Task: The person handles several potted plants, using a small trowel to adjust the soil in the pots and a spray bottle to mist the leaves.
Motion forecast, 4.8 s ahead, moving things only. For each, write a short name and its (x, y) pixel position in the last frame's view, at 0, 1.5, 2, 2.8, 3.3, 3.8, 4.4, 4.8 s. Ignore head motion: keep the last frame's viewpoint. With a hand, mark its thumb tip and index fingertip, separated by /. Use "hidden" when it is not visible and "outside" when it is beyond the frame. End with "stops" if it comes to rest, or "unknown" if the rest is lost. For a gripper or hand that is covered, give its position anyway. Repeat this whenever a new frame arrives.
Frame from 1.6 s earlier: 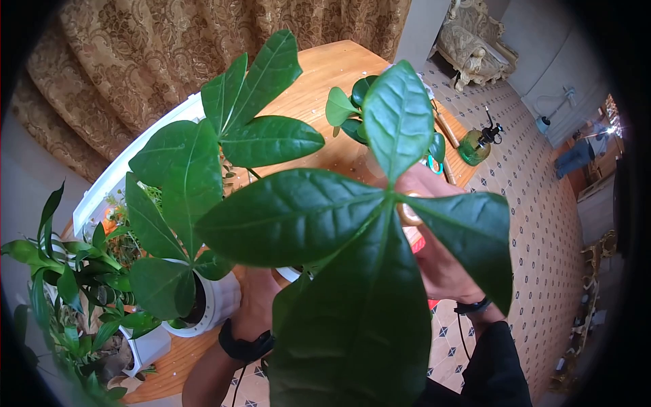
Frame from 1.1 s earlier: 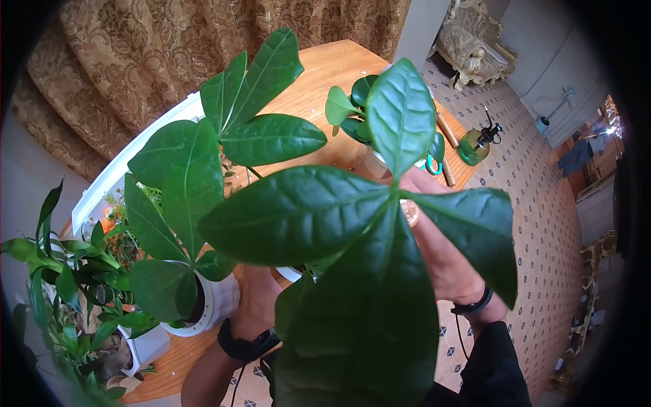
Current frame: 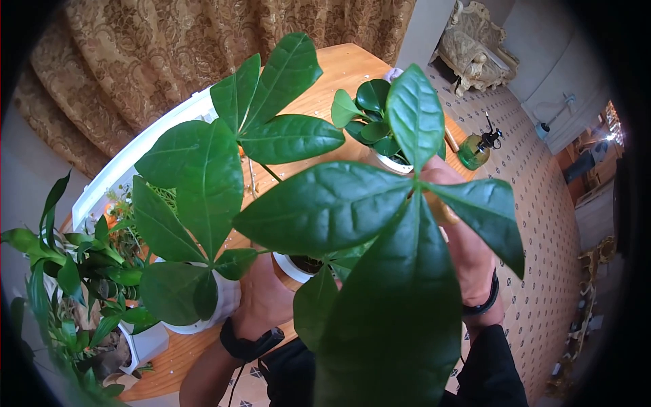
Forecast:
left hand: (339, 313)/(317, 261) (345, 276)/(293, 206) (336, 266)/(278, 196) (340, 268)/(278, 195) (340, 268)/(279, 192) (339, 267)/(276, 194) (338, 265)/(278, 196) (340, 268)/(280, 191)
right hand: (377, 227)/(381, 210) (366, 233)/(375, 204) (374, 239)/(380, 200) (373, 238)/(374, 202) (370, 237)/(367, 199) (366, 228)/(368, 189) (371, 228)/(374, 186) (373, 232)/(375, 190)

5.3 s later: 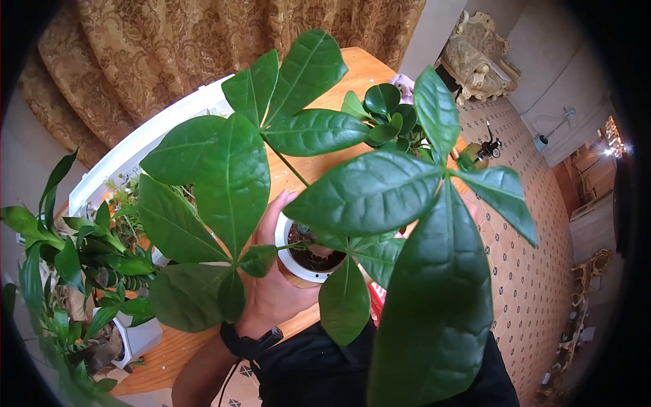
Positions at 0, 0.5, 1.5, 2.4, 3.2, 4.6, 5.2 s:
right hand: (379, 228)/(378, 183) (373, 239)/(379, 190) (380, 225)/(384, 187) (386, 222)/(394, 185) (386, 230)/(390, 188) (382, 225)/(390, 185) (389, 225)/(395, 182)

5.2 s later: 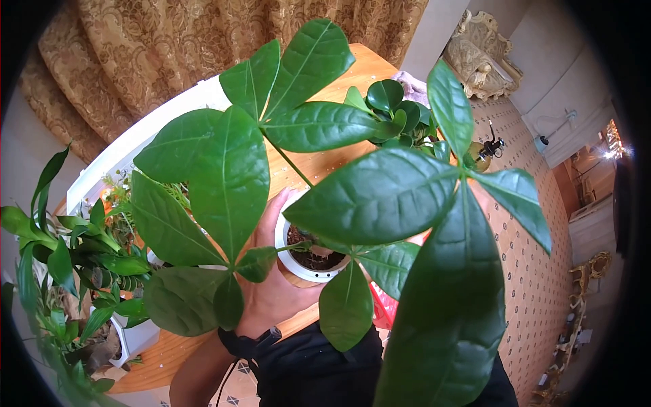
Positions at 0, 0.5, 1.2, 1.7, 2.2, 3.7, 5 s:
money tree in a round white pot: (316, 241) (316, 241) (315, 238) (320, 232) (335, 229) (343, 223) (337, 233)
left hand: (344, 268)/(289, 185) (343, 270)/(289, 185) (352, 275)/(311, 191) (273, 349)/(251, 287) (343, 281)/(310, 239) (345, 272)/(304, 206) (342, 279)/(272, 191)
right hand: (392, 225)/(399, 180) (388, 231)/(392, 188) (382, 218)/(393, 181) (388, 230)/(390, 197) (398, 226)/(411, 176) (417, 251)/(437, 203) (457, 198)/(446, 159)

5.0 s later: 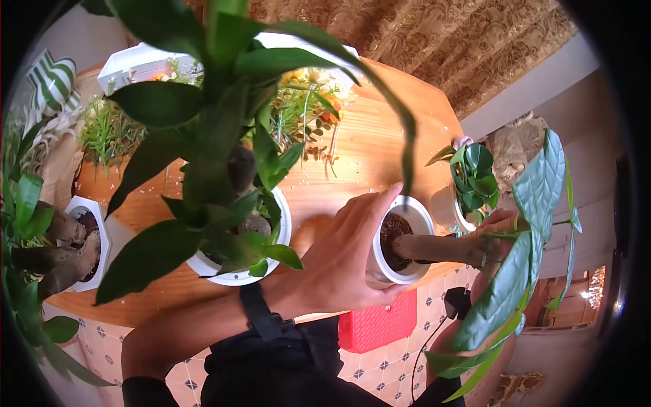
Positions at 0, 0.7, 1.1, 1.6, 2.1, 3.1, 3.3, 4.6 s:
right hand: (485, 261)/(490, 228) (492, 262)/(495, 232) (489, 262)/(492, 234) (486, 255)/(488, 230) (491, 257)/(490, 237) (490, 230)/(486, 219) (495, 220)/(481, 218) (488, 226)/(474, 231)

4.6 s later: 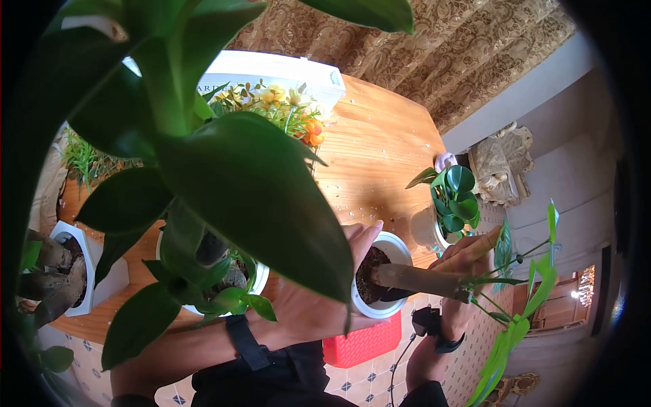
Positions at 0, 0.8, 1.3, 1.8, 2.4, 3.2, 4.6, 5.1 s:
money tree in a round white pot: (411, 279) (410, 280) (410, 280) (410, 280) (410, 279) (410, 280) (400, 249) (404, 246)
small trowel with a wooden handle: (446, 268) (445, 268) (442, 269) (441, 269) (437, 268) (437, 268) (463, 311) (462, 315)
right hand: (467, 251)/(454, 254) (461, 256)/(454, 249) (451, 265)/(455, 251) (470, 253)/(456, 252) (468, 239)/(453, 243) (467, 242)/(449, 253) (484, 316)/(475, 307) (469, 318)/(467, 306)

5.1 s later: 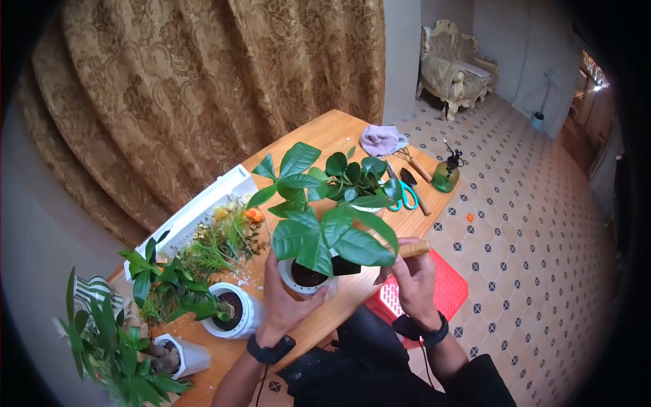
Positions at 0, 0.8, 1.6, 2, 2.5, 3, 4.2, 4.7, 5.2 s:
small trowel with a wooden handle: (382, 256) (356, 251) (339, 253) (336, 250) (339, 248) stops
left hand: (325, 289)/(282, 243) (334, 283)/(287, 232) stops
right hand: (390, 255)/(386, 246) (360, 259)/(361, 238) (337, 279)/(339, 251) (337, 272)/(343, 244) (343, 264)/(343, 247) (341, 267)/(342, 243) (342, 265)/(344, 238) (342, 259)/(340, 237) (344, 258)/(345, 238)

